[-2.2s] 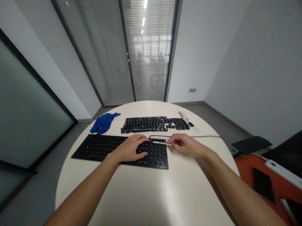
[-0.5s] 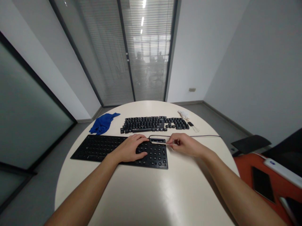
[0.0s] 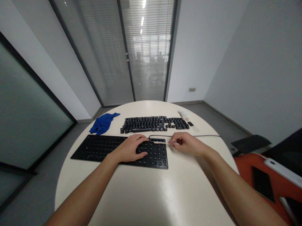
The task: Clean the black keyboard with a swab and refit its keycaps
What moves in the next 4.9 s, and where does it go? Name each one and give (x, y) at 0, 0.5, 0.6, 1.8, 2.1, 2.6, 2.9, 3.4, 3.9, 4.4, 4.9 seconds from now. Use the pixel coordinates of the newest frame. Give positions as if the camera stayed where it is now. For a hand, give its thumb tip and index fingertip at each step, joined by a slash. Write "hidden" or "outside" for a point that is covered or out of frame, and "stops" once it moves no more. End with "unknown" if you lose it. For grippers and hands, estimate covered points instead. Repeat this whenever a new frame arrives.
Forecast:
long cotton swab: (166, 143) (167, 143) (167, 143) (172, 143) (172, 143) (174, 143) (174, 144) (173, 144) (170, 145) (168, 146) (167, 147)
right hand: (173, 145)/(170, 146) (174, 145)/(171, 145) (175, 145)/(172, 145) (180, 146)/(177, 146) (181, 146)/(178, 146) (181, 146)/(179, 146) (182, 146)/(180, 146) (182, 147)/(179, 147) (179, 148)/(176, 147) (176, 149)/(173, 149) (175, 150)/(171, 149)

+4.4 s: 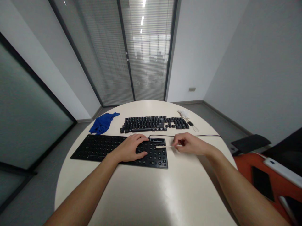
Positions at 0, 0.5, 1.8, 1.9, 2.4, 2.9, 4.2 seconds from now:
long cotton swab: (168, 146) (167, 147) (163, 147) (163, 147) (162, 147) (161, 147) (164, 149)
right hand: (176, 149)/(174, 149) (175, 150)/(172, 149) (171, 149)/(169, 149) (171, 149)/(169, 148) (168, 149)/(167, 149) (167, 149)/(166, 150) (173, 152)/(170, 152)

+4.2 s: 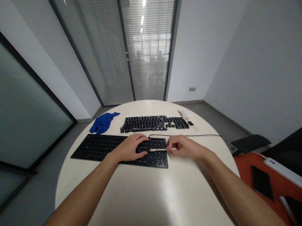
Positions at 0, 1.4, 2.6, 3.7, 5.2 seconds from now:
long cotton swab: (162, 149) (168, 150) (170, 150) (166, 154) (161, 154)
right hand: (172, 152)/(168, 152) (178, 152)/(173, 151) (180, 152)/(176, 152) (175, 155)/(171, 156) (169, 156)/(164, 157)

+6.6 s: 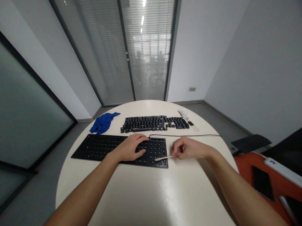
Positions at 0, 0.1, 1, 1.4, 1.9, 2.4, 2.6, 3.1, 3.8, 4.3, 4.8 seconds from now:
black keyboard base: (120, 150) (120, 150) (120, 150) (120, 150) (120, 152) (127, 156) (128, 157) (146, 158) (169, 158) (174, 154) (176, 153)
long cotton swab: (168, 157) (168, 157) (196, 121) (198, 125) (194, 124) stops
left hand: (145, 151)/(151, 141) (145, 151)/(150, 141) (144, 153)/(149, 141) (144, 153)/(150, 141) (147, 155)/(151, 143) (152, 161)/(157, 144) (135, 143)/(142, 135) (132, 147)/(134, 141) (131, 151)/(133, 139) (116, 133)/(117, 129) (117, 133)/(118, 133)
right hand: (178, 158)/(172, 158) (179, 157)/(173, 158) (198, 122)/(198, 123) (200, 125)/(201, 125) (196, 122)/(197, 123) (154, 156)/(150, 133) (148, 176)/(142, 140) (169, 177)/(158, 140) (173, 181)/(162, 140) (154, 181)/(145, 140) (155, 176)/(147, 140)

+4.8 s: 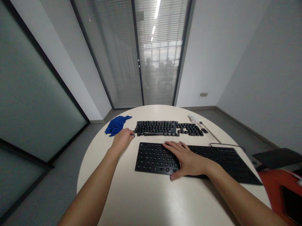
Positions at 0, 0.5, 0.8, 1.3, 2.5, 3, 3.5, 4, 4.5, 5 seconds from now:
black keycap: (134, 134) (142, 146) (152, 153) (155, 155) (138, 167) stops
left hand: (133, 136)/(134, 136) (145, 150)/(145, 148) (154, 156)/(153, 152) (155, 158)/(153, 152) (144, 146)/(144, 143) (144, 146)/(144, 143) (144, 146)/(144, 143) (139, 136)/(140, 134) stops
right hand: (173, 181)/(163, 145) (172, 178)/(164, 144) (161, 158)/(159, 148) (157, 158)/(155, 155) (141, 168)/(136, 165) (141, 168)/(136, 165) (140, 169)/(136, 167) (139, 168)/(140, 171) (144, 169)/(142, 171) (144, 172)/(141, 168)

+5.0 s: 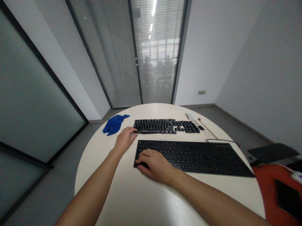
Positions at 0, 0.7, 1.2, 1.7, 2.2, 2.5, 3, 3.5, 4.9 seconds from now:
black keycap: (136, 132) (153, 146) (152, 152) (141, 163) (140, 164) stops
left hand: (137, 134)/(137, 131) (153, 149)/(151, 146) (147, 144)/(148, 142) (145, 146)/(147, 142) (145, 146)/(147, 142) (145, 146)/(147, 142) (145, 145)/(148, 142) (144, 145)/(147, 142) (138, 134)/(138, 132)
right hand: (139, 168)/(136, 164) (155, 149)/(152, 144) (153, 154)/(151, 152) (144, 164)/(142, 161) (143, 166)/(140, 164) (144, 167)/(141, 166) (144, 166)/(142, 167) (145, 165)/(144, 169) (157, 151)/(153, 149)

